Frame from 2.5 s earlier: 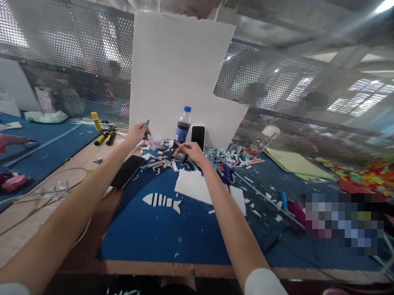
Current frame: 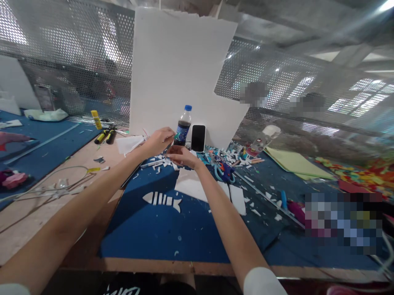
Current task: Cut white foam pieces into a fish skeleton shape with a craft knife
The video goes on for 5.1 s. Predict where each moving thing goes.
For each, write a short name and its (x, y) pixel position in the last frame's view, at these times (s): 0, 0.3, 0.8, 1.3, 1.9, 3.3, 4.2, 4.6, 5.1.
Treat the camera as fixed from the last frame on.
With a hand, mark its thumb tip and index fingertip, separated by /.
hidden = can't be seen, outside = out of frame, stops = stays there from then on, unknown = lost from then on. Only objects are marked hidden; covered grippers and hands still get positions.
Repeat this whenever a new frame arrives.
teal craft knife: (174, 136) (173, 136) (172, 139) hidden hidden (169, 143) (169, 135) (168, 138) (170, 139)
left hand: (173, 137)/(172, 144) (173, 136)/(170, 141) (173, 150)/(176, 140) (168, 146)/(173, 145) (168, 148)/(169, 152) (166, 147)/(170, 142) (166, 140)/(171, 134) (170, 143)/(171, 137) (172, 140)/(170, 145)
right hand: (167, 155)/(168, 155) (167, 150)/(169, 158) (179, 140)/(176, 142) (192, 136)/(188, 138) (185, 140)/(184, 141) (176, 147)/(172, 150) (189, 134)/(175, 151) (186, 134)/(176, 151) (188, 134)/(182, 142)

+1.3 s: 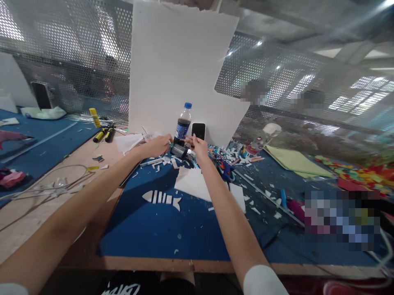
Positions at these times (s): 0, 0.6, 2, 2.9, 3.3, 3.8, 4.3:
left hand: (167, 145)/(172, 144) (168, 147)/(169, 151) (166, 145)/(170, 141) (166, 138)/(171, 133) (169, 141)/(171, 135) (172, 138)/(170, 143) (172, 143)/(171, 145)
right hand: (192, 134)/(187, 137) (185, 138)/(184, 139) (176, 145)/(172, 148) (189, 132)/(175, 150) (186, 133)/(176, 149) (188, 132)/(182, 140) (201, 123)/(188, 128)

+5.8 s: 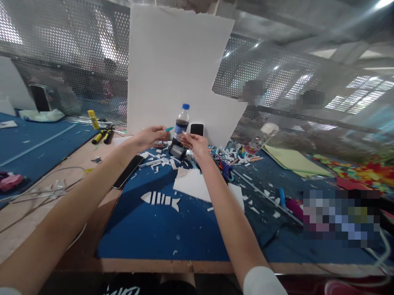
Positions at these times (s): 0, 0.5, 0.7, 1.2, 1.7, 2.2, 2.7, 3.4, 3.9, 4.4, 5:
teal craft knife: (169, 129) (173, 139) (173, 145) (171, 138) (168, 133) (170, 146) (175, 148) (169, 130) stops
left hand: (170, 131)/(166, 135) (175, 140)/(172, 142) (173, 145)/(172, 145) (170, 139)/(169, 141) (169, 134)/(165, 138) (171, 145)/(168, 145) (175, 147)/(176, 148) (170, 131)/(169, 133) (172, 131)/(168, 134) (170, 130)/(167, 134) (168, 132)/(166, 136)
right hand: (183, 133)/(184, 135) (186, 133)/(184, 135) (190, 135)/(183, 132) (179, 130)/(175, 138) (175, 135)/(172, 141) (185, 136)/(176, 137) (186, 133)/(174, 136) (176, 135)/(174, 136) (178, 135)/(176, 135) (171, 137)/(171, 139) (173, 138)/(172, 139)

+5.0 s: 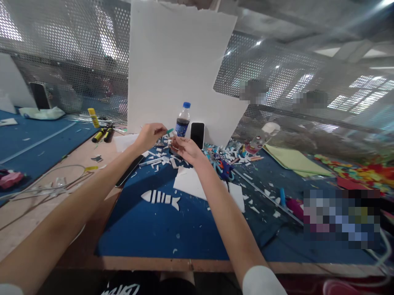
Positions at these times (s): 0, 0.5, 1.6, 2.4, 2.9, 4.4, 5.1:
teal craft knife: (170, 130) (170, 131) (175, 135) (169, 130) (172, 136) (160, 117) (148, 108)
left hand: (168, 131)/(167, 134) (170, 131)/(167, 135) (172, 136)/(171, 138) (167, 131)/(164, 135) (171, 136)/(168, 138) (162, 119)/(157, 126) (151, 108)/(148, 114)
right hand: (173, 137)/(173, 138) (180, 133)/(177, 134) (180, 135)/(181, 135) (175, 135)/(172, 135) (175, 137)/(179, 134) (179, 132)/(172, 136) (175, 132)/(171, 145)

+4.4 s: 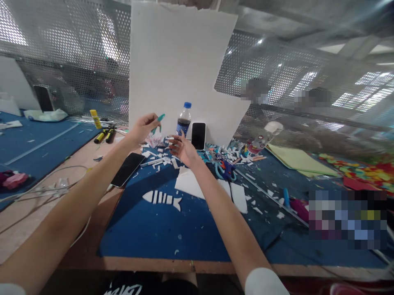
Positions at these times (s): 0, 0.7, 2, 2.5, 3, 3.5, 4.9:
teal craft knife: (161, 118) (148, 109) (146, 107) (143, 105) (151, 114) (156, 129) (173, 141)
left hand: (162, 119)/(158, 127) (151, 109)/(149, 115) (147, 107)/(145, 113) (145, 105)/(142, 112) (154, 115)/(150, 121) (158, 129)/(154, 130) (169, 141)/(168, 147)
right hand: (180, 132)/(173, 136) (176, 133)/(172, 145) (176, 137)/(175, 141) (178, 136)/(175, 140) (181, 134)/(179, 138) (177, 137)/(176, 142) (173, 147)/(168, 139)

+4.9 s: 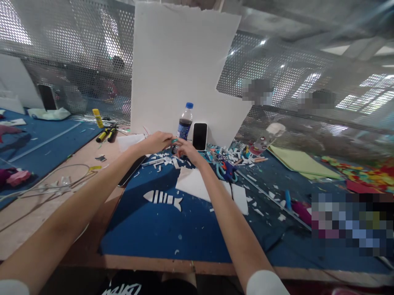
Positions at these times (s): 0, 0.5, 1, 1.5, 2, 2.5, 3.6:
teal craft knife: (174, 141) (166, 130) (173, 137) (167, 124) (173, 137) (171, 135) (175, 143)
left hand: (170, 141)/(170, 147) (163, 132)/(167, 133) (171, 138)/(173, 136) (168, 122)/(172, 138) (175, 138)/(174, 136) (170, 137)/(172, 133) (172, 145)/(177, 140)
right hand: (175, 147)/(170, 139) (169, 149)/(168, 145) (165, 149)/(166, 151) (178, 133)/(176, 147) (185, 132)/(181, 143) (189, 133)/(184, 136) (184, 138)/(182, 139)

